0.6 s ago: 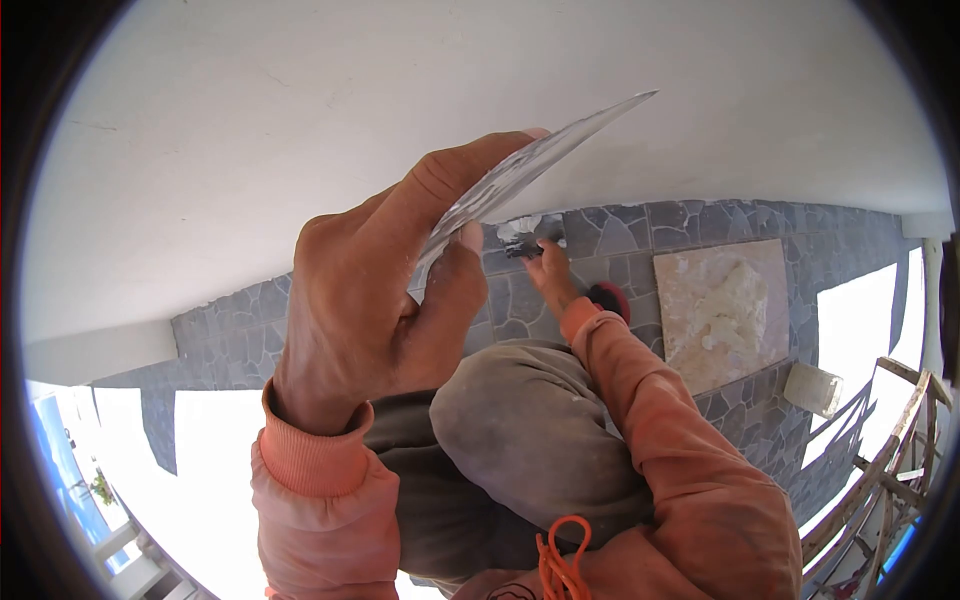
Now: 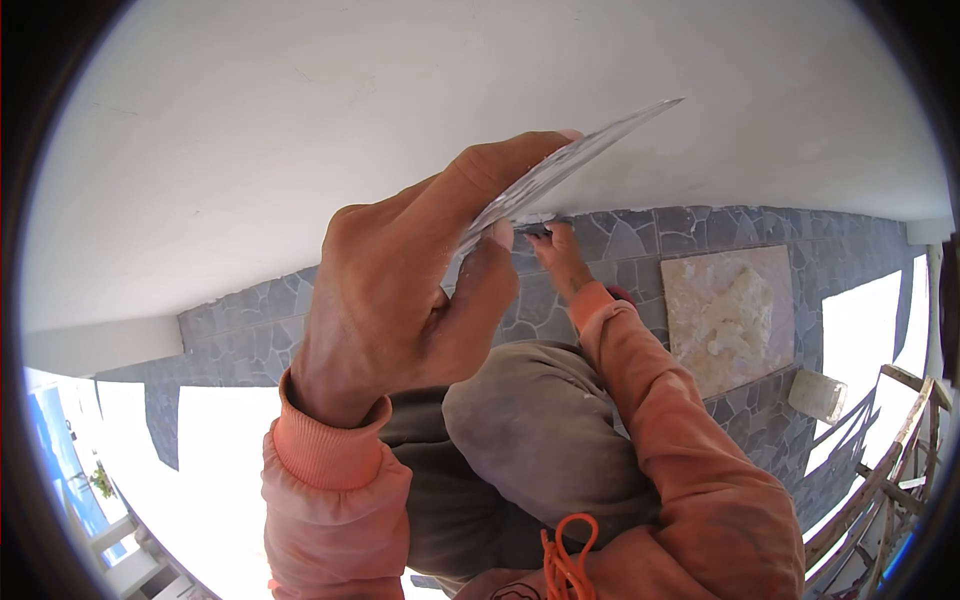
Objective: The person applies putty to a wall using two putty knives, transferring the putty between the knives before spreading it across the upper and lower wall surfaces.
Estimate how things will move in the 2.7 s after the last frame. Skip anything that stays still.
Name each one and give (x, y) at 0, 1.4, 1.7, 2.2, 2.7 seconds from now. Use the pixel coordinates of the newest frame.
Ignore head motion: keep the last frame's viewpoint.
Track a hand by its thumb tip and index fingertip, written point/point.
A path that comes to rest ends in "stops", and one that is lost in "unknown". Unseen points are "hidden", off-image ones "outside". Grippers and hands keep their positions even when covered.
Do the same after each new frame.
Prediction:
wide putty-smeared steel scraper blade: (552, 168) (434, 192) (361, 163) (490, 160) (507, 187)
dark putty knife loaded with putty: (534, 225) (577, 123) (592, 232) (557, 231) (549, 216)
left hand: (486, 234)/(515, 154) (371, 297)/(367, 167) (320, 295)/(269, 171) (405, 274)/(422, 165) (425, 284)/(443, 199)
right hand: (543, 217)/(542, 209) (604, 107)/(575, 83) (635, 243)/(612, 212) (569, 232)/(565, 222) (566, 206)/(561, 198)

